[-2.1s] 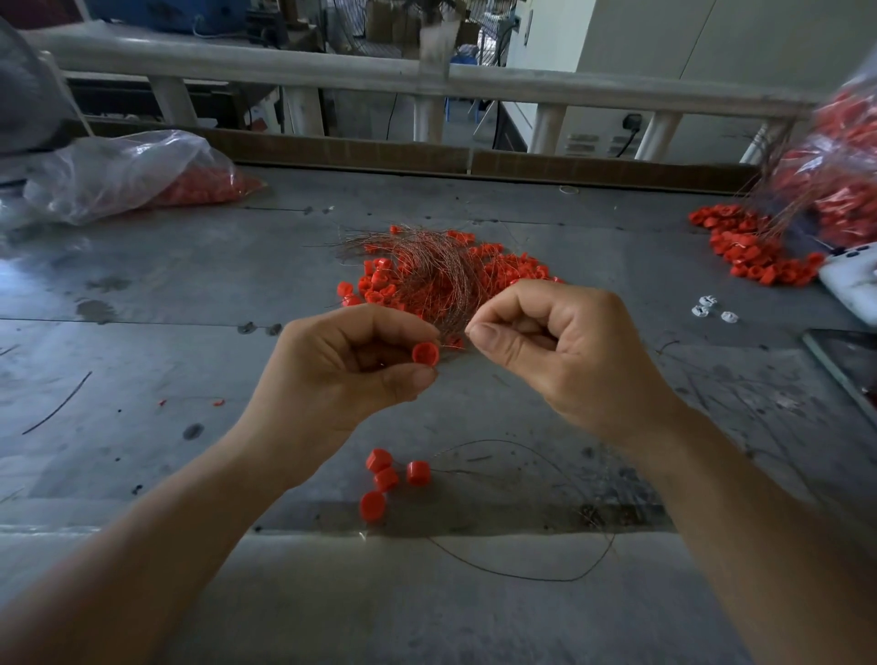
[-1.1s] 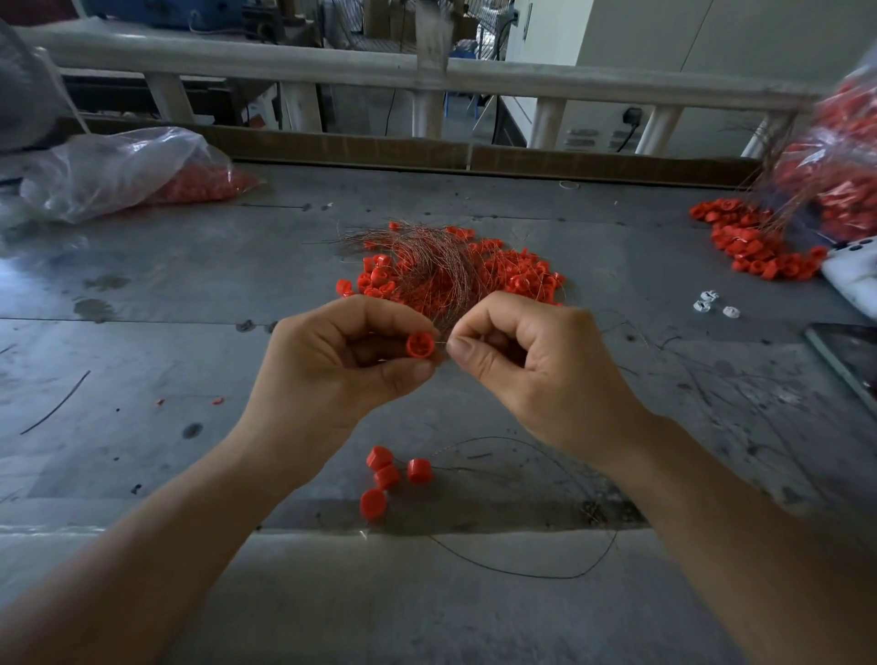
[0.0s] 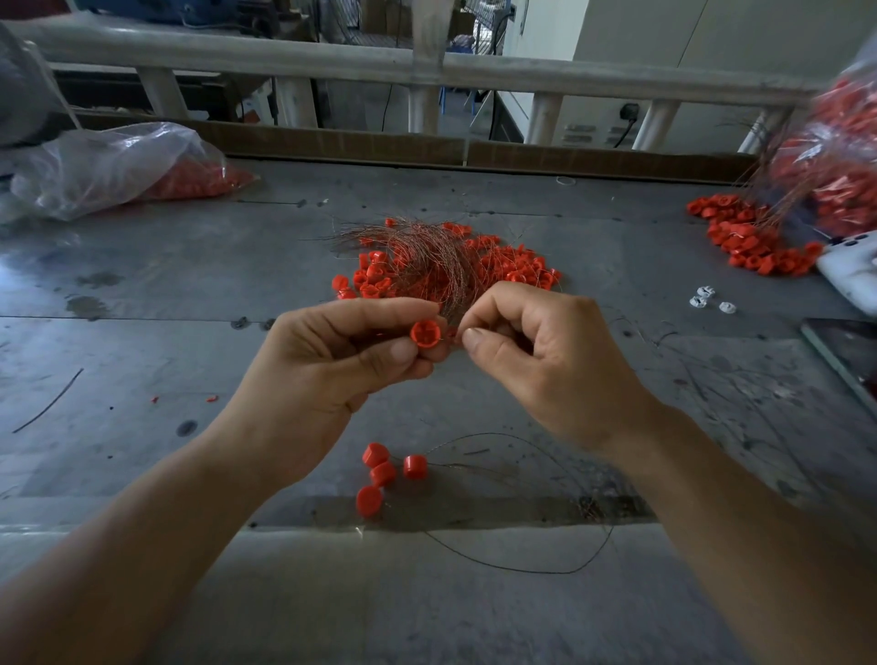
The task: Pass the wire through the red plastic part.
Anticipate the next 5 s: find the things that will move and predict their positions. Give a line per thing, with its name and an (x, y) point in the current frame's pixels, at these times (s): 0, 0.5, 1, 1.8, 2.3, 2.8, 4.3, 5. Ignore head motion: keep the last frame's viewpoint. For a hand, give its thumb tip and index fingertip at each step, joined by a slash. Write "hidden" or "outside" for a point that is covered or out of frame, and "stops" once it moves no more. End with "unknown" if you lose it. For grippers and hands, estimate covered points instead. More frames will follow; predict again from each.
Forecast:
red plastic seal cap with wire: (426, 333) (427, 340) (424, 343) (423, 340) (424, 343) (422, 343) (420, 350) (422, 363)
small red plastic insert: hidden hidden hidden (541, 319) (541, 319) (551, 281) (428, 348) (427, 362)
left hand: (411, 360)/(440, 312) (410, 365)/(446, 329) (407, 369)/(440, 334) (407, 368)/(439, 331) (409, 370)/(438, 333) (409, 369)/(437, 332) (413, 372)/(431, 341) (418, 382)/(444, 362)
right hand: (458, 333)/(460, 355) (443, 345)/(456, 366) (530, 278)/(529, 286) (543, 312)/(551, 313) (556, 288)/(542, 287) (553, 281)/(549, 268) (425, 360)/(411, 328) (419, 372)/(420, 346)

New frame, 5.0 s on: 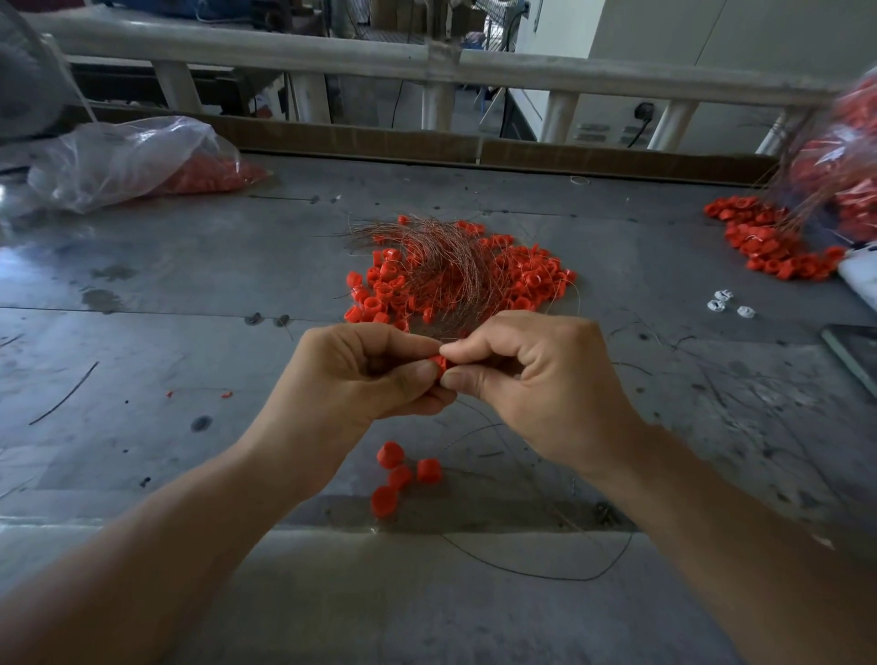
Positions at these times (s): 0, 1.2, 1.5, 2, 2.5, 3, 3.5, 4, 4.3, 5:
red plastic seal cap with wire: (438, 363) (454, 364) (423, 346) (416, 405) (410, 452) stops
red plastic seal cap with wire: hidden hidden hidden hidden hidden (350, 316) (341, 287) (377, 315) (379, 317) (425, 335)
left hand: (436, 383)/(463, 363) (479, 375)/(466, 296) (421, 335)/(448, 304) (445, 405)/(431, 388) (421, 363)/(419, 365) (346, 314)/(361, 288) (346, 289)/(353, 257) (384, 322)/(393, 298) (387, 326)/(397, 301) (431, 375)/(448, 325)
right hand: (436, 373)/(436, 347) (425, 375)/(437, 376) (448, 395)/(429, 347) (486, 378)/(501, 390) (467, 415)/(482, 407) (474, 397)/(486, 394) (574, 287)/(578, 301) (549, 292)/(540, 267) (620, 226)/(638, 196) (481, 308)/(482, 287)

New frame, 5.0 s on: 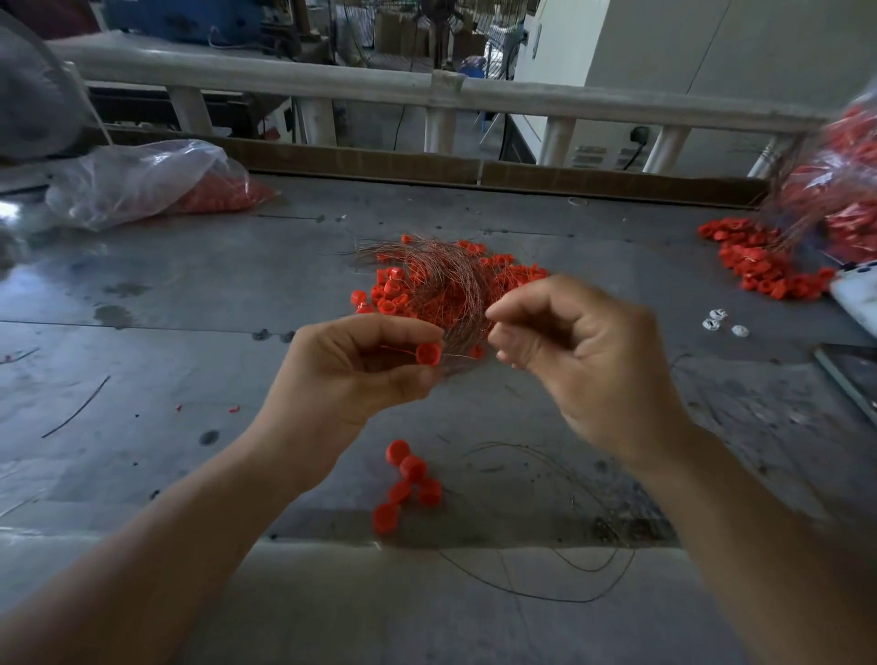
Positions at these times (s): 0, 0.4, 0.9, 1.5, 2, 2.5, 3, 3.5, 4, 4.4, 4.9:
red plastic seal cap with wire: (429, 354) (445, 359) (451, 363) (454, 366) (454, 368) (456, 368) (451, 364) (453, 361) (450, 359) (447, 365) (452, 369)
left hand: (434, 393)/(451, 344) (441, 398)/(466, 339) (440, 398)/(473, 339) (439, 394)/(474, 340) (443, 394)/(476, 342) (446, 399)/(478, 340) (455, 392)/(472, 337) (443, 393)/(473, 353) (445, 384)/(469, 353) (436, 391)/(466, 361) (441, 396)/(471, 366)
right hand: (482, 328)/(484, 309) (466, 353)/(471, 334) (474, 354)/(471, 336) (474, 355)/(474, 339) (473, 357)/(475, 342) (471, 360)/(478, 343) (472, 359)/(484, 350) (466, 377)/(494, 350) (551, 297)/(560, 295) (544, 328)/(537, 314) (534, 338)/(537, 325)

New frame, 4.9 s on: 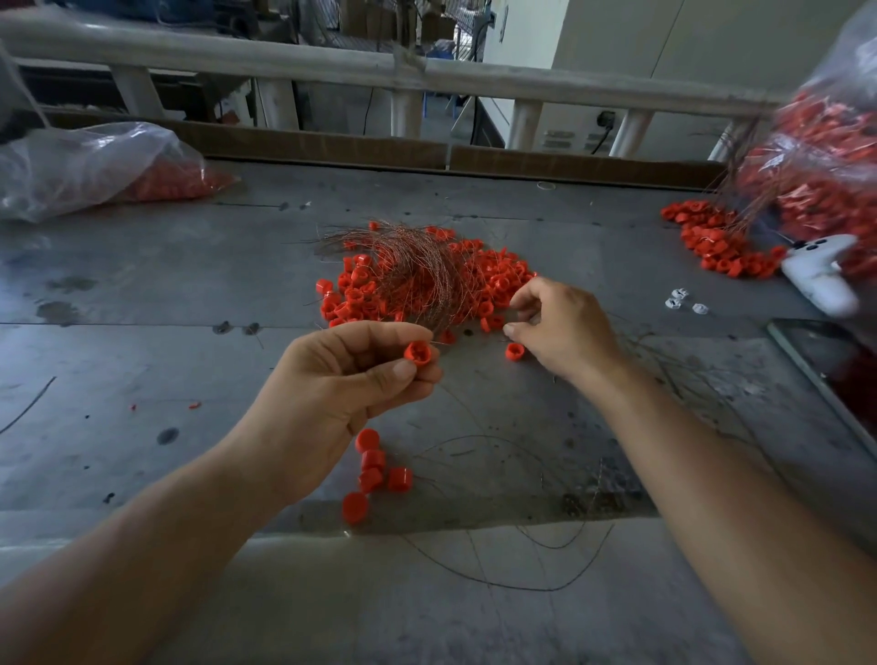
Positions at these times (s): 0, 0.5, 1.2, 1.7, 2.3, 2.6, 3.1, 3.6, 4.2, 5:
red plastic seal cap with wire: (418, 354) (417, 355) (418, 356) (418, 356) (414, 345) (417, 345) (415, 343) (414, 354) (414, 360) (427, 378)
small red plastic insert: hidden hidden hidden hidden (467, 299) (456, 315) (442, 327) (424, 352) (421, 360) hidden
left hand: (408, 381)/(437, 350) (405, 382)/(437, 350) (406, 383)/(435, 351) (405, 381)/(438, 350) (403, 370)/(435, 338) (409, 369)/(439, 331) (409, 367)/(427, 331) (416, 374)/(425, 343) (414, 381)/(435, 362) (412, 397)/(430, 348)
right hand: (505, 323)/(507, 309) (500, 324)/(496, 315) (497, 330)/(502, 325) (507, 312)/(506, 306) (474, 307)/(465, 302) (456, 332)/(437, 298) (433, 347)/(429, 311) (413, 372)/(406, 336) (415, 372)/(410, 341) (402, 397)/(384, 369)

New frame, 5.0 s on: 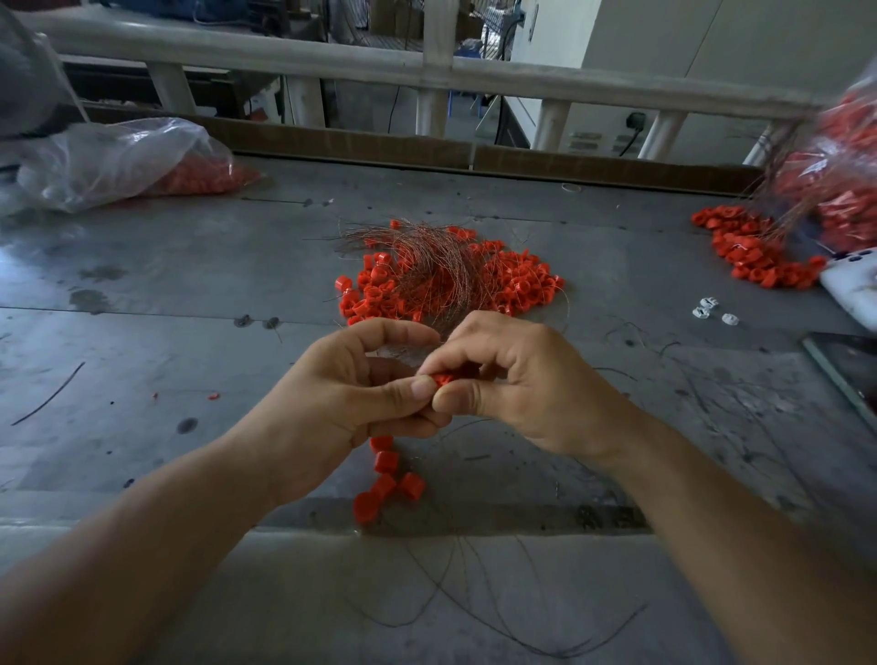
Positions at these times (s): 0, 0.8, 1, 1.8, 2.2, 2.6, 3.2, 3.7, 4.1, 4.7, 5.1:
red plastic seal cap with wire: (443, 380) (443, 376) (407, 335) (400, 432) stops
left hand: (427, 398)/(447, 350) (450, 362)/(453, 314) (403, 328)/(426, 281) (456, 528)/(493, 431) (445, 497)/(436, 490) (421, 443)/(421, 437) (334, 329)/(369, 310) (361, 317)/(357, 311) (358, 325)/(348, 315) (394, 344)/(403, 320) (404, 352)/(412, 324)
right hand: (417, 398)/(400, 369) (415, 397)/(412, 343) (429, 387)/(408, 351) (455, 445)/(468, 441) (459, 439)/(470, 427) (426, 463)/(415, 382) (474, 328)/(474, 331) (527, 277)/(532, 285) (566, 257)/(564, 265) (550, 306)/(554, 305) (619, 236)/(621, 234)

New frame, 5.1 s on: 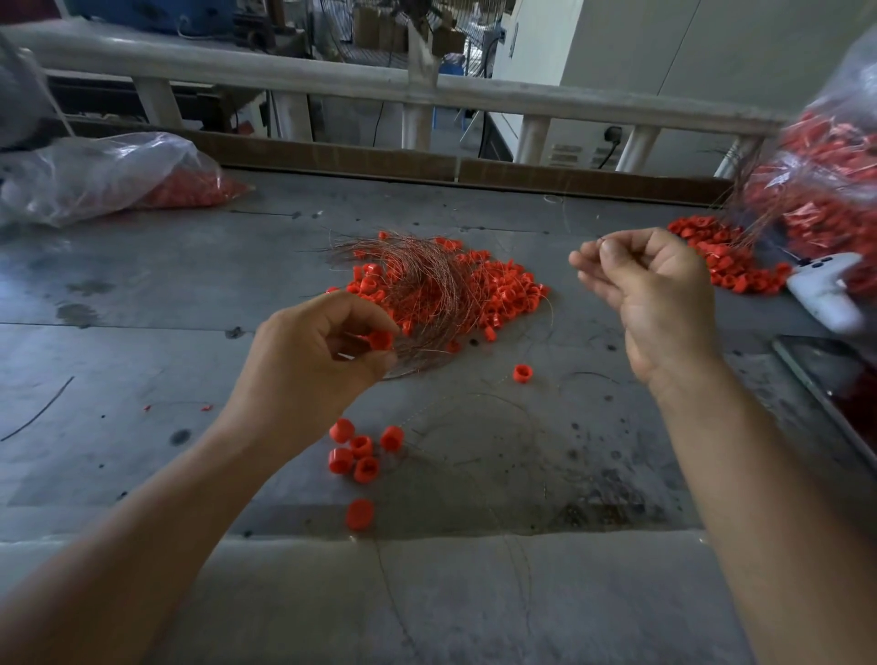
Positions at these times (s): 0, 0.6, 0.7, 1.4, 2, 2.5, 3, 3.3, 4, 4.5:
red plastic seal cap with wire: (380, 340) (426, 355) (430, 362) (407, 336) (415, 341) (413, 344) (430, 334) (433, 335) (428, 336) (422, 330)
left hand: (395, 359)/(403, 331) (429, 372)/(442, 348) (434, 376)/(448, 353) (438, 364)/(428, 326) (428, 377)/(427, 336) (435, 377)/(423, 338) (414, 359)/(444, 318) (415, 358)/(442, 315) (413, 361)/(441, 326) (407, 358)/(437, 324)
right hand: (599, 244)/(601, 243) (477, 308)/(476, 313) (505, 282)/(496, 286) (584, 230)/(581, 237) (455, 325)/(449, 338) (434, 351)/(431, 364) (447, 340)/(441, 352) (449, 338)/(445, 354) (443, 340)/(443, 349) (460, 335)/(446, 304)

